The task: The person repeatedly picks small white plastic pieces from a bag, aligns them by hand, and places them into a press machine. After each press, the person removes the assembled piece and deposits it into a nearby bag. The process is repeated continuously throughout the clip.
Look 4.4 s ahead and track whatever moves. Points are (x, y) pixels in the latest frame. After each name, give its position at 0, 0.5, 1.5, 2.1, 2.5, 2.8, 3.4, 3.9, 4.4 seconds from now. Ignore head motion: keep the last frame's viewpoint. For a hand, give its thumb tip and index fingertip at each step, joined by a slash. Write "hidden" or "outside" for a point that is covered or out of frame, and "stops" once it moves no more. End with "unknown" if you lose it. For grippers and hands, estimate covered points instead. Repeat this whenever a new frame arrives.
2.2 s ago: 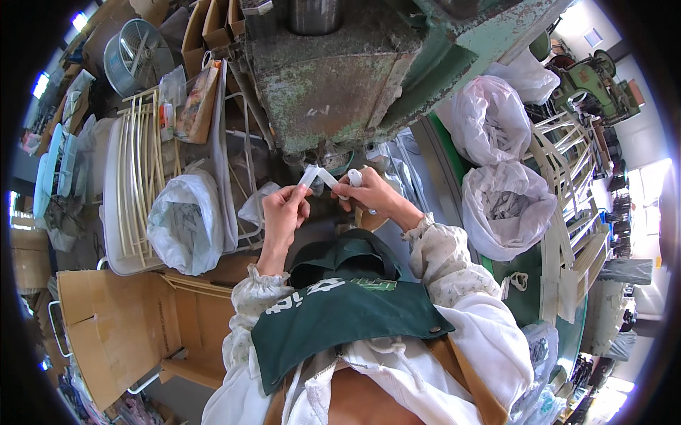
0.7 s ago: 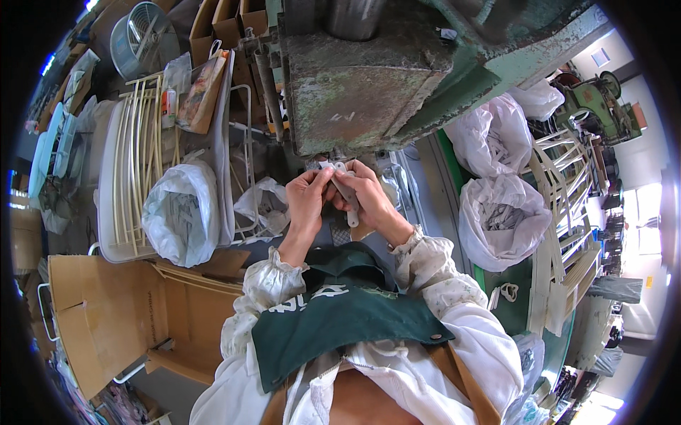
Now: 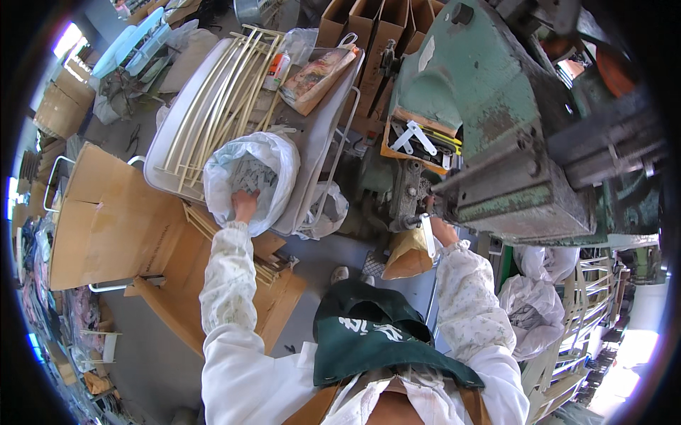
bunch of rounded white plastic strips: hidden hidden hidden hidden (440, 260) (421, 301) (425, 276) (446, 244) (448, 244)
bunch of white plastic strips: hidden hidden hidden (312, 230) (357, 250) (371, 247) (384, 244) (394, 217) (382, 217)
left hand: (260, 190)/(245, 191) (276, 188)/(261, 182) (245, 160)/(241, 159) (301, 193)/(311, 187) (352, 217)/(364, 206) (365, 221)/(368, 209) (389, 245)/(394, 248) (411, 219)/(408, 223) (399, 221)/(397, 223)
right hand: (427, 210)/(428, 208) (428, 204)/(430, 200) (431, 212)/(435, 204) (427, 216)/(430, 206) (419, 261)/(428, 245) (423, 293)/(426, 277) (408, 270)/(414, 271) (430, 237)/(425, 243) (429, 240)/(425, 248)

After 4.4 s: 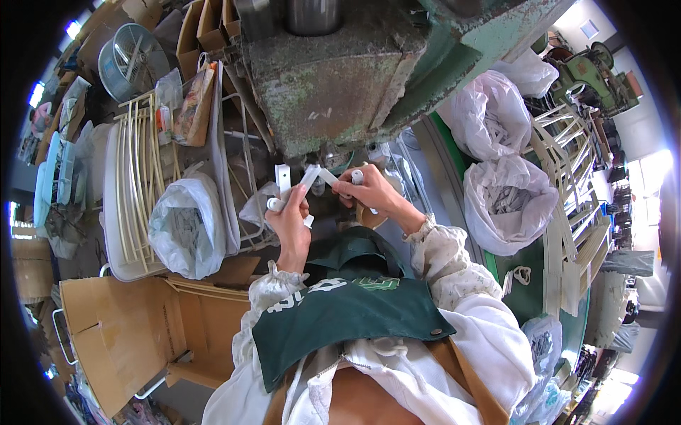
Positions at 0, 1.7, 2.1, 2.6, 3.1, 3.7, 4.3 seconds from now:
bunch of rounded white plastic strips: (358, 176) (362, 214) hidden hidden hidden (354, 181) (359, 174)
bunch of white plastic strips: (283, 191) (295, 214) (292, 219) (291, 220) (289, 217) (291, 215) (288, 211)
white plastic strip with square end: hidden hidden hidden hidden (297, 191) (309, 178) (307, 175)
left hand: (301, 185)/(301, 187) (287, 206)/(304, 202) (283, 211)/(297, 210) (289, 206)/(297, 203) (289, 199)/(298, 196) (304, 185)/(311, 191) (299, 183)/(309, 189)
right hand: (335, 184)/(339, 193) (337, 179)/(331, 184) (333, 144)/(333, 136) (342, 149)/(339, 140) (314, 163)/(318, 147) (337, 187)/(342, 194) (342, 183)/(344, 193)

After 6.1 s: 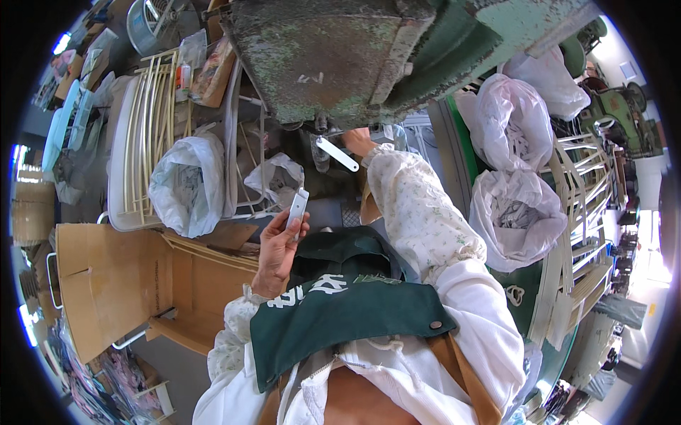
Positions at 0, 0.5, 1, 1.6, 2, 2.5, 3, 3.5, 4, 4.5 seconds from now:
bunch of rounded white plastic strips: hidden hidden (377, 135) (346, 142) (356, 146) (358, 155) (362, 149) (384, 132) (398, 135) (339, 155)
bunch of white plastic strips: (297, 210) (289, 184) (288, 172) (284, 154) (294, 142) (287, 157) (281, 151) (250, 185) (286, 188) (293, 180)
white plastic strip with rounded ends: (338, 154) (338, 154) (338, 154) (338, 154) (333, 160) (328, 160) (328, 156) (362, 142) hidden hidden
white plastic strip with square end: hidden (299, 178) (303, 164) (310, 151) (319, 146) (314, 151) (312, 146) (317, 148) hidden hidden
left hand: (295, 217)/(294, 204) (291, 187)/(298, 182) (300, 176)/(298, 170) (308, 159)/(303, 154) (316, 149)/(314, 148) (303, 163)/(303, 162) (300, 157)/(302, 160) (258, 183)/(270, 184) (284, 181)/(296, 183) (295, 178)/(309, 180)
right hand: (342, 132)/(339, 122) (348, 133)/(347, 127) (333, 136)/(334, 126) (333, 150)/(339, 150) (337, 153)/(339, 161) (338, 164)/(341, 172) (339, 159)/(343, 173) (373, 134)/(372, 150) (405, 144)/(403, 132) (334, 150)/(326, 146)

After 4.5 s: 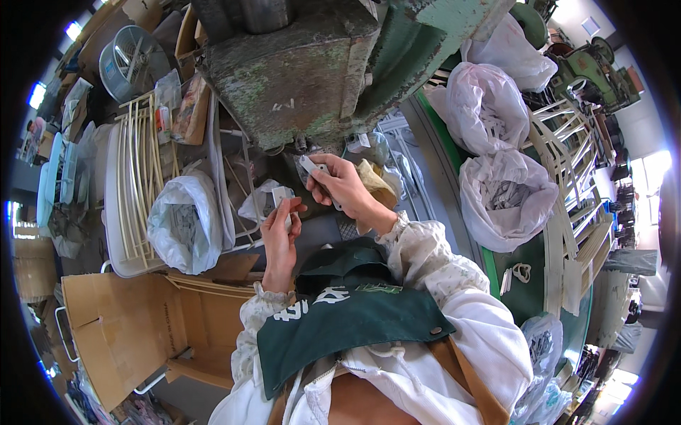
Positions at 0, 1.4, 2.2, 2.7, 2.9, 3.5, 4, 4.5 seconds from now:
bunch of rounded white plastic strips: (321, 172) (332, 166) (338, 162) (344, 170) (340, 171) (436, 140) hidden hidden
bunch of white plastic strips: (282, 204) (295, 174) (303, 167) (298, 174) (294, 177) hidden hidden hidden
left hand: (283, 201)/(297, 201) (295, 175)/(304, 179) (301, 173)/(309, 179) (292, 185)/(301, 194) (288, 183)/(296, 192) (283, 201)/(299, 200) (286, 209)/(297, 206) (261, 215)/(269, 212)
right hand: (315, 169)/(307, 166) (317, 174)/(324, 174) (321, 175)/(328, 185) (325, 181)/(328, 191) (322, 179)/(325, 190) (433, 137)/(431, 121) (318, 161)/(313, 169) (319, 169)/(315, 173)

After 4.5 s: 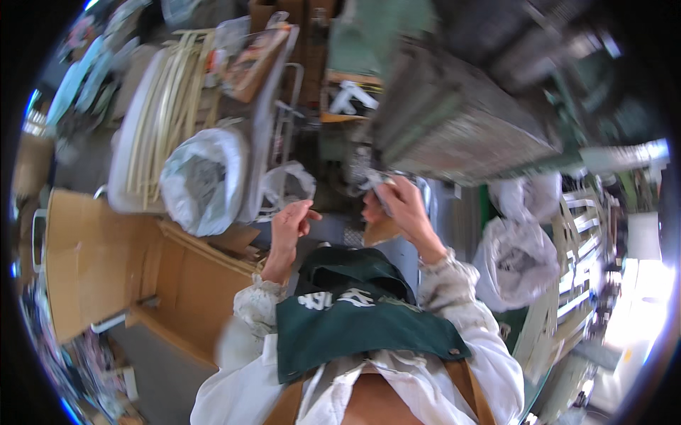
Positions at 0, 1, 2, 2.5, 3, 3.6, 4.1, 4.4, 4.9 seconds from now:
white plastic strip with rounded ends: (380, 191) (386, 193) (386, 193) (386, 193) (386, 193) (381, 192) (382, 190) (379, 191) (509, 206)
white plastic strip with square end: hidden hidden (335, 200) (364, 227) (376, 206) (367, 180) (361, 181) (358, 182) (505, 188)
bunch of white plastic strips: hidden hidden (309, 191) (340, 212) (333, 219) (338, 179) (329, 180) (326, 181) (300, 214)
left hand: (302, 204)/(309, 202) (222, 178)/(214, 180) (315, 204)/(319, 200) (347, 225)/(347, 218) (350, 217)/(353, 211) (359, 185)/(360, 189) (354, 188)/(353, 190) (353, 187)/(352, 191) (315, 213)/(320, 225)
right hand: (384, 185)/(375, 186) (390, 170)/(392, 167) (376, 171)/(378, 168) (384, 222)/(386, 219) (377, 235)/(368, 231) (383, 199)/(378, 210) (384, 196)/(378, 210) (383, 196)/(376, 209) (501, 204)/(492, 202)

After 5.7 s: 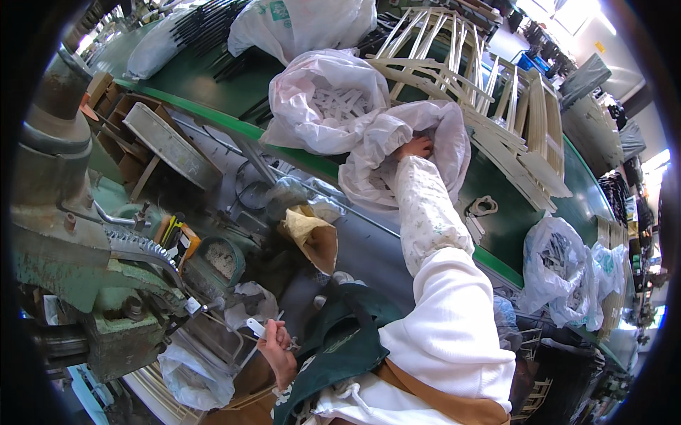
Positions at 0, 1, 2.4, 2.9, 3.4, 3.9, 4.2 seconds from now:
bunch of white plastic strips: (260, 329) (255, 325) (258, 344) (227, 337) (203, 328) (216, 327) (221, 333)
bunch of rounded white plastic strips: hidden (406, 161) (277, 313) (239, 304) (236, 287) (234, 272) (233, 261)
white plastic strip with rounded ends: hidden hidden (270, 323) (242, 319) (224, 308) (221, 313) (221, 313)
left hand: (268, 324)/(280, 327) (267, 318)/(278, 320) (269, 334)/(269, 327) (233, 323)/(241, 324) (205, 310)/(213, 312) (213, 323)/(222, 316) (221, 336)/(229, 331)
right hand: (412, 139)/(418, 140) (402, 164)/(404, 157) (273, 328)/(278, 328) (232, 312)/(230, 309) (224, 266)/(216, 259) (224, 265)/(215, 259) (216, 289)/(210, 279)

